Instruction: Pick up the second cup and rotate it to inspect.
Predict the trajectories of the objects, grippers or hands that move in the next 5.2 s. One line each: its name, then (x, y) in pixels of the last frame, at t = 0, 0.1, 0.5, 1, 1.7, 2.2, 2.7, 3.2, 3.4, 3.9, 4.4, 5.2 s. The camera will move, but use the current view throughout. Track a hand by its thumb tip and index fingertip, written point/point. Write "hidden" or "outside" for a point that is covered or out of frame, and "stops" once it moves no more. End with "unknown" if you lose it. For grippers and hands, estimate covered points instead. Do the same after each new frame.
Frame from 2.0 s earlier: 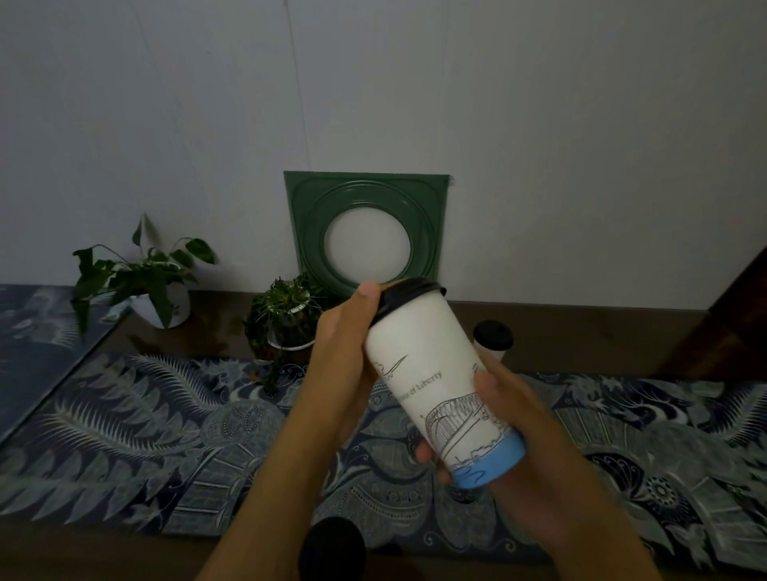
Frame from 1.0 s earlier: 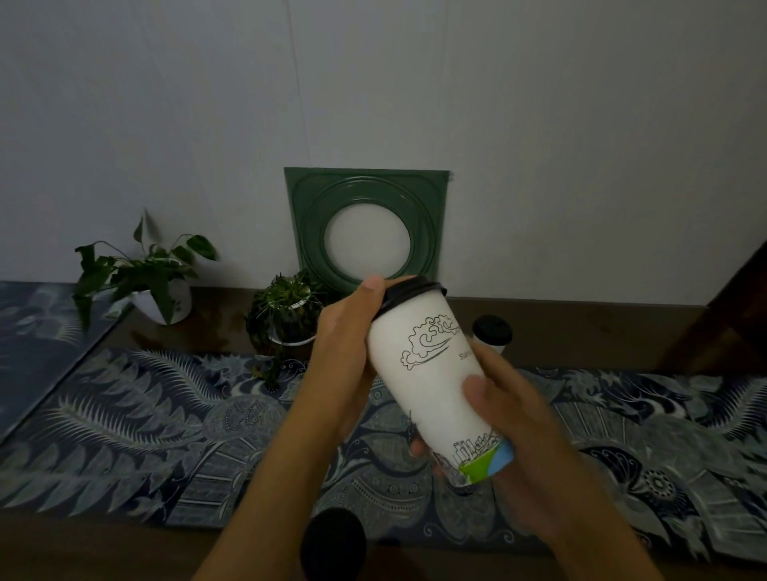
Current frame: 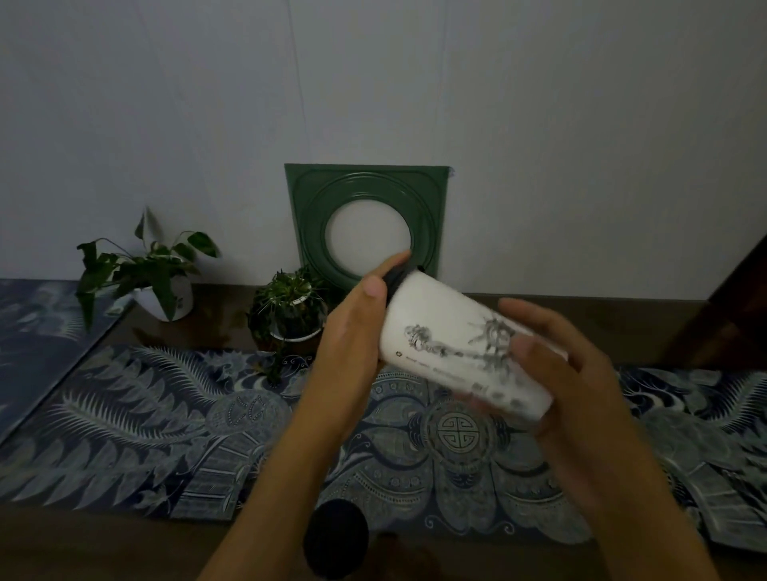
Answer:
white printed paper cup with black lid: (467, 347) (476, 327) (498, 313) (489, 295) (493, 288) (486, 293) (498, 292) (500, 294) (501, 298) (513, 286) (512, 306) (513, 308)
left hand: (383, 268)/(409, 249) (388, 268)/(411, 254) (419, 301)/(486, 327) (400, 306)/(464, 302) (411, 296)/(470, 297) (404, 302)/(477, 311) (410, 300)/(477, 302) (419, 293)/(495, 318) (429, 300)/(506, 330) (410, 298)/(466, 289) (428, 303)/(517, 332) (429, 306)/(514, 333)
right hand: (501, 349)/(501, 313) (524, 336)/(531, 288) (528, 266)/(540, 203) (483, 237)/(518, 204) (496, 230)/(522, 198) (492, 237)/(518, 202) (527, 222)/(527, 203) (525, 229)/(523, 200) (525, 230)/(513, 198) (525, 230)/(557, 198) (511, 260)/(525, 205) (533, 255)/(532, 209)

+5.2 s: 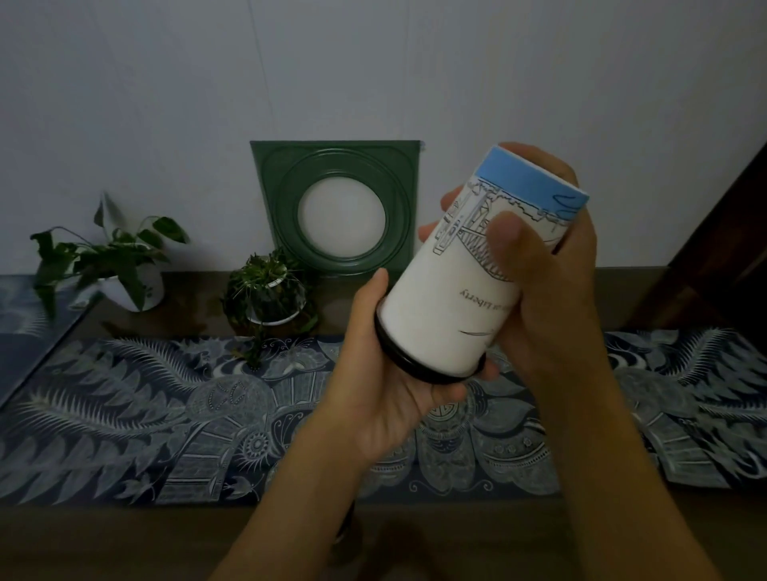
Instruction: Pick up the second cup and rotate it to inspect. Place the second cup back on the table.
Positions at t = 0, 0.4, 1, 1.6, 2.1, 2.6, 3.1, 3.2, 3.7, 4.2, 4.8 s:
white printed paper cup with black lid: (476, 266) (477, 267) (474, 275) (484, 269) (451, 277) (472, 327) (467, 440) (465, 459) (451, 512) (452, 522) (450, 519)
left hand: (396, 270)/(479, 294) (384, 267)/(449, 275) (392, 275)/(477, 301) (398, 274)/(443, 279) (391, 286)/(421, 287) (416, 320)/(435, 304) (432, 426)/(447, 425) (432, 449)/(445, 448) (423, 501)/(432, 501) (424, 511)/(431, 510) (432, 479)/(409, 445)
right hand: (486, 204)/(490, 167) (493, 201)/(510, 173) (502, 216)/(497, 181) (510, 206)/(531, 177) (433, 316)/(470, 236) (500, 346)/(494, 289) (502, 426)/(485, 416) (499, 442)/(481, 437) (475, 495)/(465, 496) (476, 505)/(466, 503) (479, 471)/(494, 426)

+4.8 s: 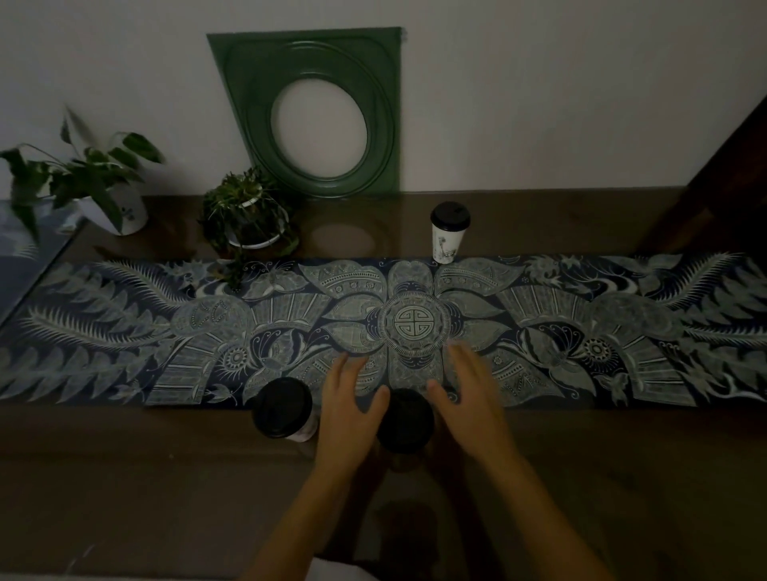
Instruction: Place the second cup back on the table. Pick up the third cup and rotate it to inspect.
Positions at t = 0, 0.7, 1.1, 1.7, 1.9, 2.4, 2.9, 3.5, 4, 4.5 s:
white printed paper cup with black lid: (448, 232) (448, 232) (448, 232) (458, 226) (456, 228) (443, 221) (421, 225) (418, 241) (426, 271) (430, 256)
left hand: (384, 385)/(366, 355) (414, 234)/(392, 184) (447, 223)/(430, 188) (471, 221)/(464, 194) (467, 225)/(460, 202) (445, 200)/(442, 191) (401, 174)/(418, 176) (379, 184)/(414, 175) (385, 187)/(416, 175) (395, 169)/(423, 164)
right hand: (429, 378)/(451, 339) (451, 238)/(495, 187) (455, 237)/(496, 211) (439, 243)/(457, 227) (443, 248)/(452, 236) (431, 239)/(445, 211) (409, 249)/(432, 188) (395, 273)/(425, 186) (414, 280)/(417, 238) (396, 298)/(442, 197)

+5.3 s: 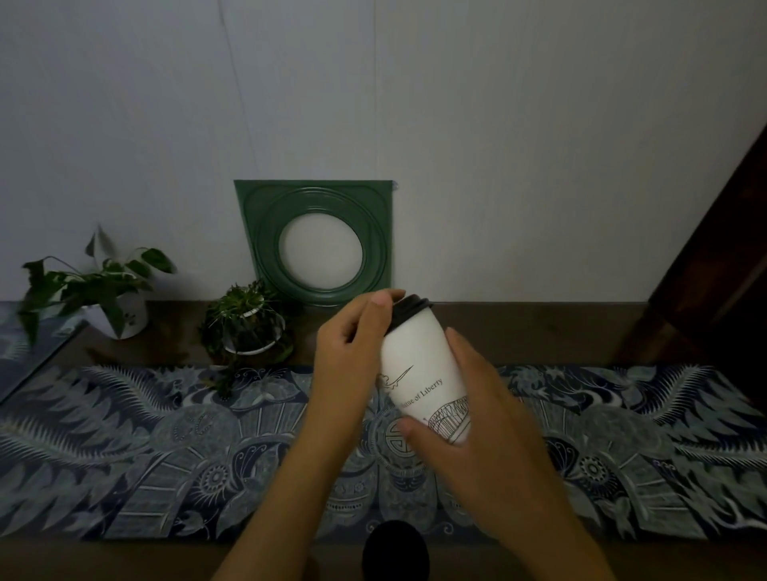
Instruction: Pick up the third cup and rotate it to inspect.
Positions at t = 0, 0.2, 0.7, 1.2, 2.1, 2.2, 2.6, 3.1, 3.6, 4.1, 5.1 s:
white printed paper cup with black lid: (425, 377) (432, 387) (434, 383) (436, 394) (439, 392) (439, 393) (451, 395) (484, 344) (495, 339) (497, 331) (487, 334)
left hand: (383, 293)/(412, 291) (378, 290)/(409, 287) (389, 292)/(419, 294) (377, 299)/(423, 304) (383, 293)/(419, 295) (392, 291)/(428, 300) (389, 296)/(429, 285) (399, 315)/(441, 323) (428, 336)/(508, 361) (421, 331)/(484, 343) (416, 336)/(476, 350)
right hand: (393, 427)/(446, 322) (425, 423)/(433, 342) (416, 420)/(447, 326) (434, 386)/(417, 379) (455, 421)/(431, 364) (443, 412)/(436, 355) (481, 404)/(447, 356) (516, 336)/(544, 286) (516, 280)/(496, 252) (520, 275)/(502, 252) (489, 315)/(488, 263)

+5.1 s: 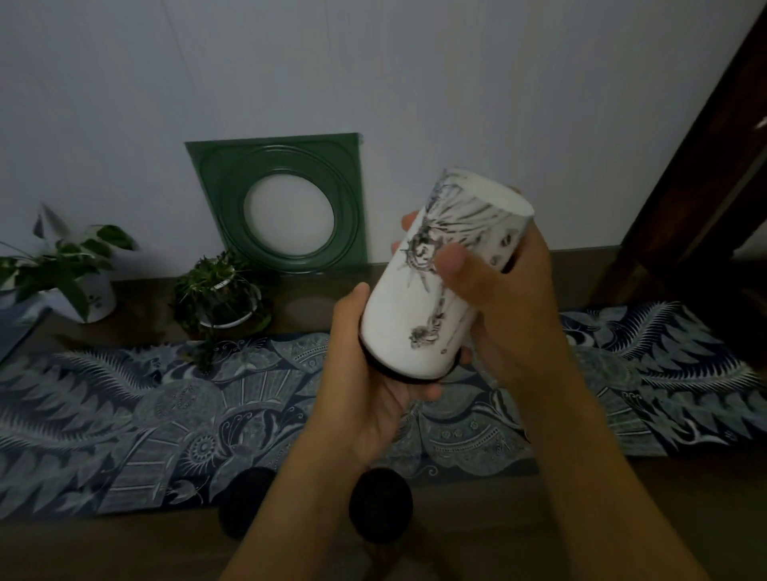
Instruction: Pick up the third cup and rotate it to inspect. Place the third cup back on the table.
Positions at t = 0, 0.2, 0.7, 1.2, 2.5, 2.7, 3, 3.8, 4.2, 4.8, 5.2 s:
white printed paper cup with black lid: (443, 276) (441, 290) (443, 271) (453, 292) (460, 281) (439, 272) (431, 271) (452, 333) (440, 356) (441, 388) (508, 451)
left hand: (373, 285)/(438, 295) (399, 289)/(464, 306) (357, 284)/(411, 274) (381, 289)/(462, 311) (405, 307)/(416, 285) (387, 296)/(415, 288) (382, 288)/(398, 277) (407, 331)/(425, 313) (400, 352)/(413, 335) (405, 380)/(418, 371) (475, 443)/(478, 439)
right hand: (434, 248)/(442, 201) (436, 255)/(419, 217) (426, 258)/(451, 202) (460, 238)/(432, 200) (471, 227)/(500, 186) (429, 287)/(511, 194) (409, 363)/(432, 269) (499, 335)/(484, 302) (486, 359)/(471, 335) (482, 384)/(464, 371) (544, 443)/(518, 436)

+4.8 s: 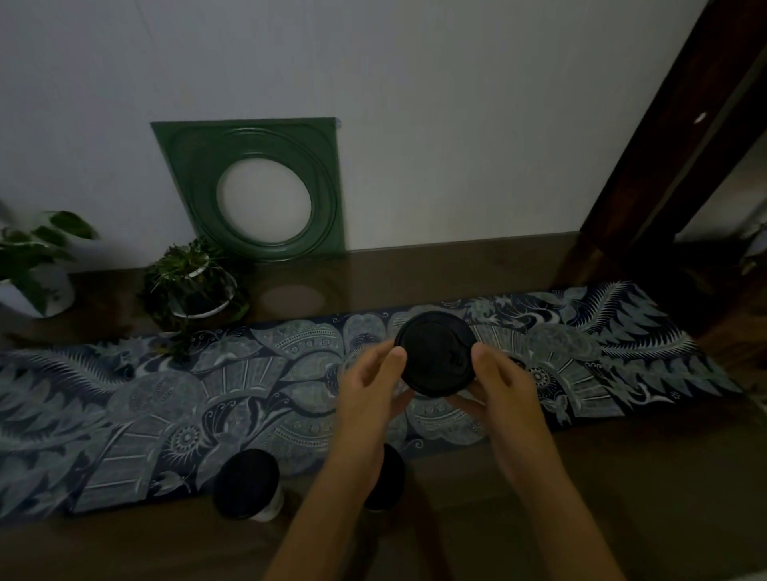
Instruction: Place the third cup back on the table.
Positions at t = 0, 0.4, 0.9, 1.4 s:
white printed paper cup with black lid: (435, 355) (493, 413) (490, 451) (497, 450)
left hand: (401, 349)/(412, 341) (463, 408)/(465, 404) (468, 446)/(472, 447) (477, 446)/(477, 445)
right hand: (473, 348)/(455, 339) (525, 402)/(500, 400) (513, 438)/(505, 439) (518, 435)/(506, 440)

